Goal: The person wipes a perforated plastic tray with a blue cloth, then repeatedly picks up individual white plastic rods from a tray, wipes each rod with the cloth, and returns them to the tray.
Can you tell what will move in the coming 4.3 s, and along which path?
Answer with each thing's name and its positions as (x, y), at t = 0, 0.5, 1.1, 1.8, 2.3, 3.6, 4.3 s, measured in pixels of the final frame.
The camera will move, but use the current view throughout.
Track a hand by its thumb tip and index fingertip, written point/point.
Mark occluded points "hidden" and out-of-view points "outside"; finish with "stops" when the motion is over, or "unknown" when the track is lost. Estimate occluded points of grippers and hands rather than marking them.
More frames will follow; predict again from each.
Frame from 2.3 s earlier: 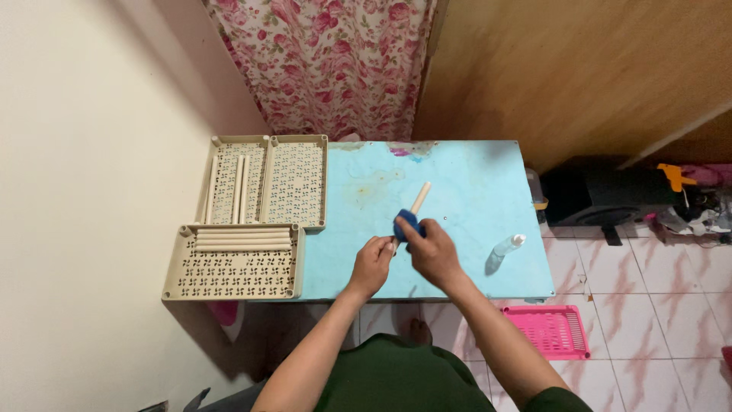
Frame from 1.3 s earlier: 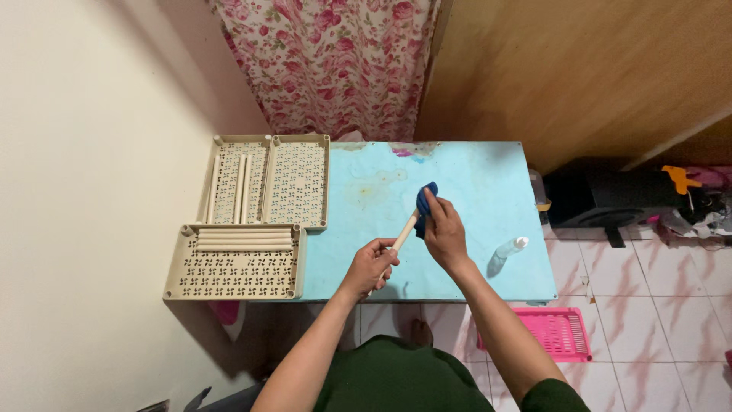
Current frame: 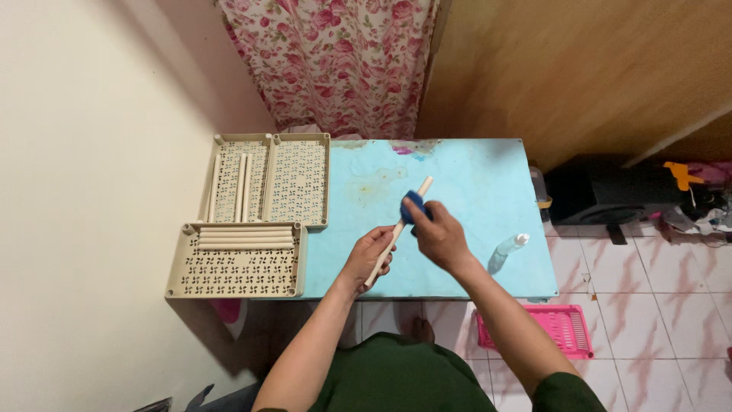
blue cloth: (413, 208) (373, 263) (398, 231) (403, 238) (447, 238) (448, 262) (448, 262)
white plastic rod: (398, 231) (384, 211) (394, 232) (401, 229) (401, 237) (306, 245) (242, 246)
left hand: (388, 234)/(398, 231) (371, 220)/(386, 218) (386, 231)/(397, 232) (394, 228)/(403, 223) (398, 257)/(394, 243) (261, 249)/(255, 237) (203, 251)/(200, 237)
right hand: (419, 226)/(409, 201) (390, 282)/(368, 260) (412, 244)/(398, 217) (415, 259)/(401, 231) (448, 249)/(449, 232) (363, 249)/(367, 242) (278, 260)/(290, 242)

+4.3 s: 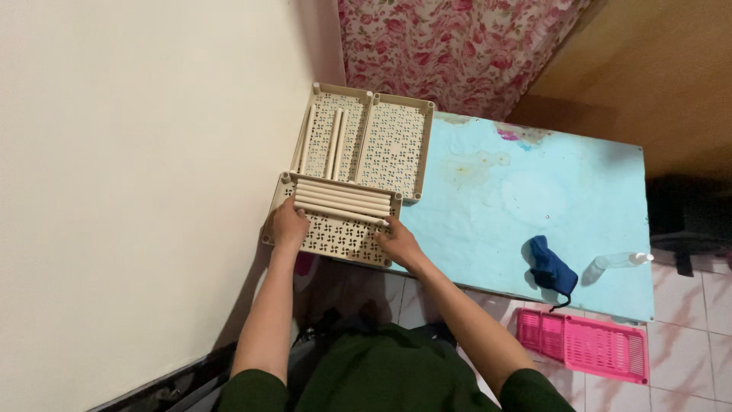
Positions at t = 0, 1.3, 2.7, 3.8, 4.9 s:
blue cloth: (551, 269) (551, 269) (551, 269) (536, 255) (529, 231)
white plastic rod: (333, 144) (335, 135) (401, 171) (483, 216) (476, 228)
left hand: (300, 211)/(296, 195) (342, 158)/(341, 160) (408, 190)/(406, 190) (505, 219)/(505, 215) (492, 251)/(490, 235)
right hand: (377, 235)/(385, 217) (399, 171)/(415, 144) (409, 215)/(408, 213) (524, 258)/(541, 247) (526, 249)/(517, 224)

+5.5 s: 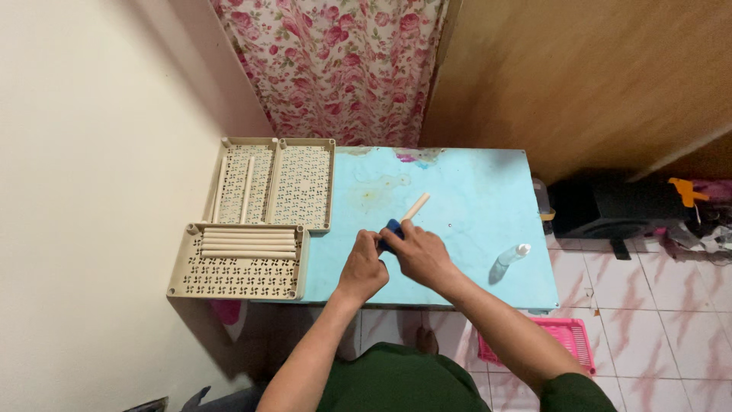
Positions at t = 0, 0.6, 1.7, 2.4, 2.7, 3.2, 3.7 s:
blue cloth: (391, 235) (448, 199) (404, 258) (425, 194) (419, 200) (407, 211) (408, 209)
white plastic rod: (398, 224) (407, 229) (378, 209) (404, 229) (395, 238) stops
left hand: (375, 256)/(377, 235) (380, 249)/(382, 243) (385, 223)/(387, 214) (403, 247)/(401, 232) (393, 239)/(399, 228) (391, 234)/(398, 227) (388, 225)/(401, 224)
right hand: (400, 248)/(384, 232) (446, 204)/(442, 197) (395, 257)/(405, 255) (426, 213)/(418, 188) (421, 215)/(417, 188) (413, 225)/(408, 199) (415, 223)/(406, 199)

